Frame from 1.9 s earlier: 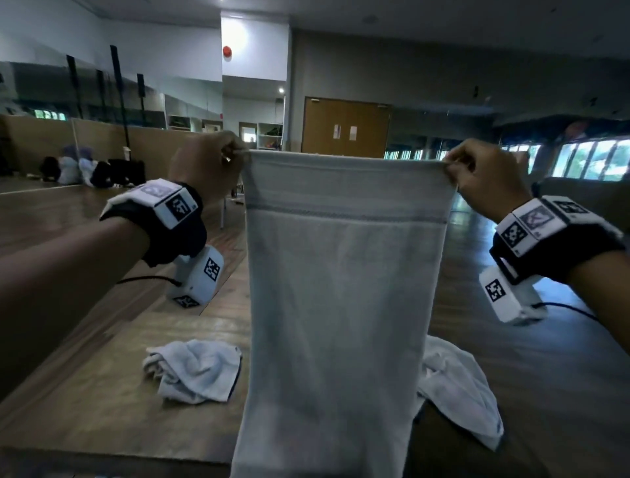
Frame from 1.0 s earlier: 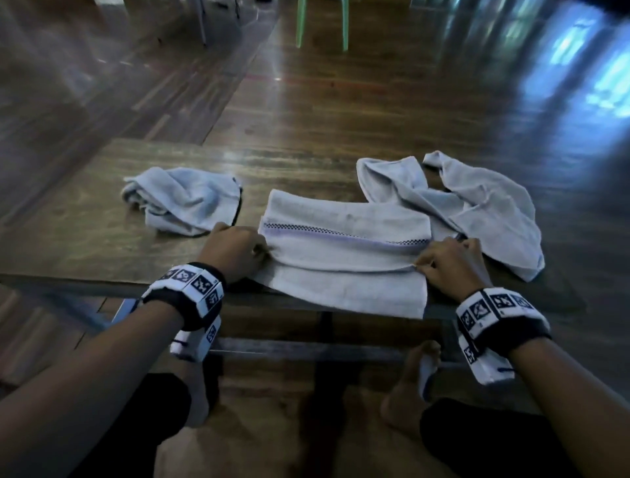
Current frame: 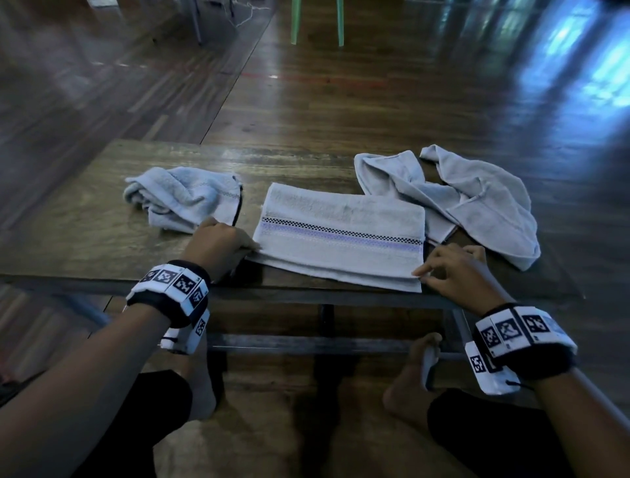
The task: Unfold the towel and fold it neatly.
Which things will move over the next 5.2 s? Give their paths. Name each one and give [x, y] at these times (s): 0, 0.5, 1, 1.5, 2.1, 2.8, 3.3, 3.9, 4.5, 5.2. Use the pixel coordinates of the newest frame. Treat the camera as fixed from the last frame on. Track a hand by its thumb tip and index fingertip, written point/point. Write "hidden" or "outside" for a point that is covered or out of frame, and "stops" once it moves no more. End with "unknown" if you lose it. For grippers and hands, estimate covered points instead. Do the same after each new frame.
white towel with checkered stripe: [340, 237] [339, 237] [340, 244] [346, 252] [328, 261] [321, 273] [324, 248] [324, 254] stops
left hand: [250, 245]/[259, 243] [251, 257]/[256, 250] [251, 285]/[254, 279] [235, 256]/[234, 250] [208, 150]/[208, 149] [229, 279]/[233, 275] [243, 236]/[244, 234] [233, 282]/[237, 276] [236, 284]/[238, 277] [234, 276]/[233, 266]
right hand: [420, 278]/[414, 276] [415, 292]/[411, 279] [430, 290]/[424, 280] [468, 267]/[467, 258] [459, 172]/[459, 165] [411, 293]/[406, 286] [406, 246]/[401, 242] [419, 287]/[410, 279] [420, 291]/[411, 282] [423, 287]/[415, 276]

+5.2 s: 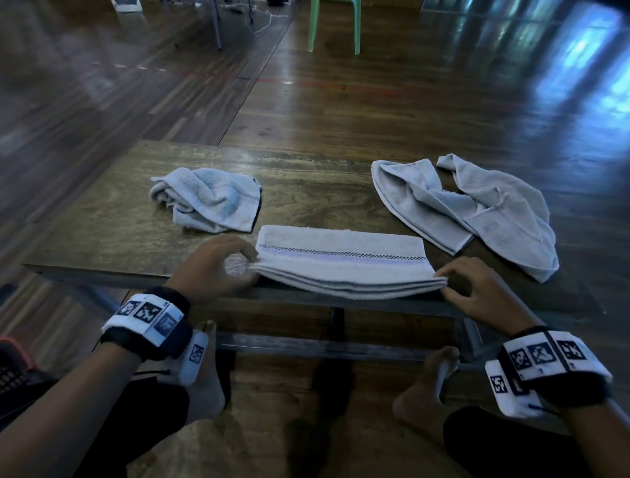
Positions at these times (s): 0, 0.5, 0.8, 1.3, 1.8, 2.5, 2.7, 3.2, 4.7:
white towel with checkered stripe: [344, 260] [337, 288] [337, 274] [343, 274] [339, 272] [330, 257] [322, 248] [324, 245] [360, 251]
left hand: [257, 275]/[255, 265] [249, 247]/[248, 249] [258, 226]/[255, 228] [319, 258]/[319, 240] [313, 267]/[304, 237] [315, 265]/[306, 244] [303, 249]/[301, 229] [377, 327]/[382, 299] [335, 258]/[330, 247]
right hand: [439, 293]/[432, 282] [434, 261]/[434, 265] [426, 238]/[422, 249] [377, 258]/[378, 237] [374, 272]/[384, 246] [377, 279]/[378, 259] [388, 255]/[382, 252] [405, 248]/[403, 244] [403, 222]/[399, 219]

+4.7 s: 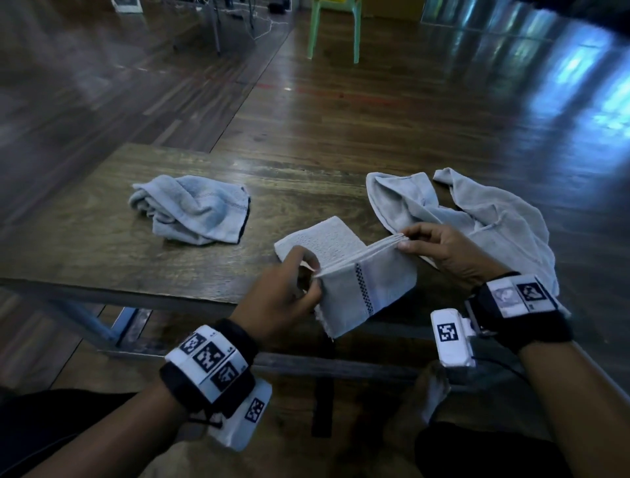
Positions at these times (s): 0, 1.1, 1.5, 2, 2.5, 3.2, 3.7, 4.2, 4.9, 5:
white towel with checkered stripe: [349, 274] [329, 264] [325, 285] [328, 282] [327, 273] [323, 273] [322, 290] [329, 301] [349, 405] [348, 413]
left hand: [322, 281]/[318, 269] [273, 235]/[278, 234] [301, 238]/[300, 234] [324, 269]/[316, 240] [313, 253]/[307, 228] [287, 268]/[276, 276] [291, 282]/[271, 301] [298, 289]/[295, 299] [315, 386]/[315, 377] [312, 392]/[314, 385]
right hand: [397, 244]/[393, 239] [336, 221]/[333, 222] [362, 250]/[363, 243] [337, 266]/[354, 244] [339, 255]/[354, 233] [365, 263]/[364, 275] [357, 280]/[366, 298] [364, 293]/[365, 295] [392, 391]/[388, 379] [393, 397]/[386, 385]

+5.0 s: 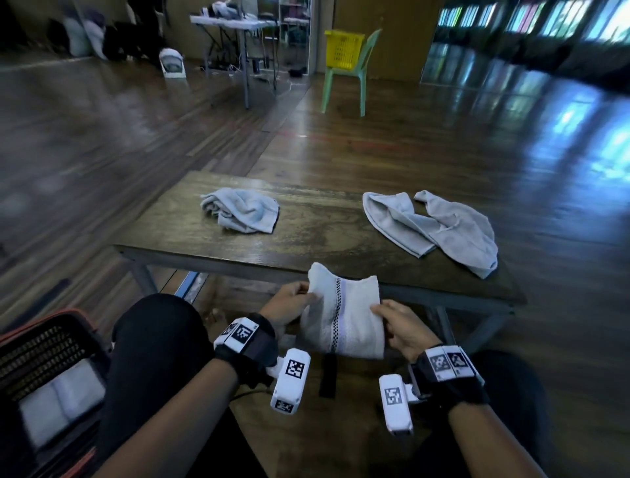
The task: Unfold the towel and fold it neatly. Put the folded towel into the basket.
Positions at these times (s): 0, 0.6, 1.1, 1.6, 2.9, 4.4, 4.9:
white towel with checkered stripe: [342, 313] [249, 191] [36, 259] [47, 404] [60, 392] [56, 381] [56, 381]
left hand: [321, 295]/[322, 294] [198, 171]/[204, 167] outside outside [37, 398]/[22, 395] outside [97, 211]/[87, 228]
right hand: [369, 306]/[367, 306] [292, 167]/[288, 170] [84, 220]/[81, 227] [69, 372]/[72, 378] [72, 382]/[64, 358] [39, 253]/[63, 250] [192, 209]/[219, 217]

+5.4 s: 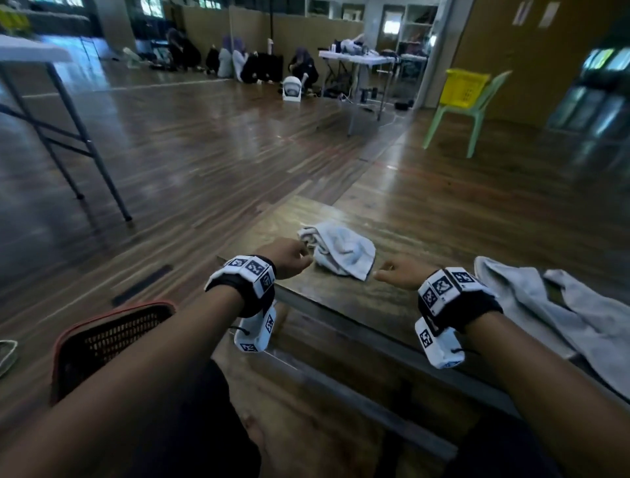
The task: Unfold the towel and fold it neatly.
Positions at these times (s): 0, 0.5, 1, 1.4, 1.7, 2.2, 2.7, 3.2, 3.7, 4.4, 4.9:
white towel with checkered stripe: [340, 248] [338, 251] [353, 272] [370, 288] [408, 305] [485, 199] [531, 206] [542, 202] [583, 155] [512, 185] [539, 114]
left hand: [311, 257]/[302, 263] [336, 268]/[346, 262] [339, 296]/[345, 289] [373, 303]/[377, 301] [433, 228]/[432, 229] outside outside outside outside outside outside
right hand: [373, 273]/[387, 286] [354, 279]/[360, 270] [367, 303]/[367, 302] [408, 310]/[405, 309] [466, 243]/[466, 236] outside outside unknown

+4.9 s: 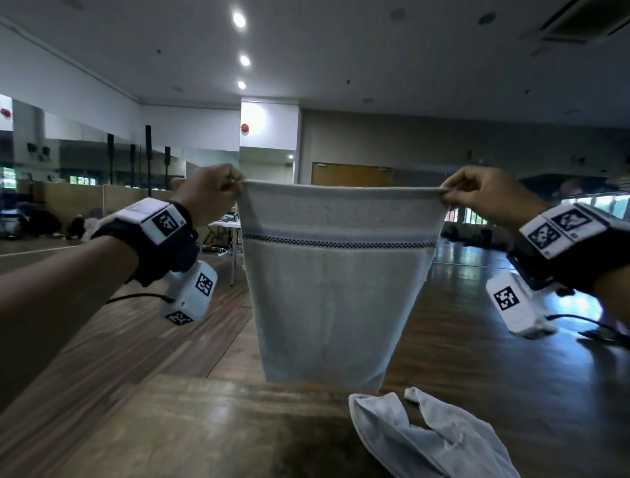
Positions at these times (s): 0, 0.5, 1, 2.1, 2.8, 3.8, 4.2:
white towel with checkered stripe: [333, 286] [321, 380] outside outside outside outside outside
left hand: [241, 185]/[242, 185] [234, 277]/[235, 282] [232, 458]/[230, 462] [250, 469]/[250, 461] [252, 460]/[251, 457] [238, 424]/[240, 420] [237, 423]/[235, 427]
right hand: [440, 197]/[440, 194] [419, 285]/[417, 280] [402, 477]/[400, 476] [375, 467]/[374, 467] [380, 465]/[377, 464] [443, 435]/[443, 433] [445, 448]/[439, 444]

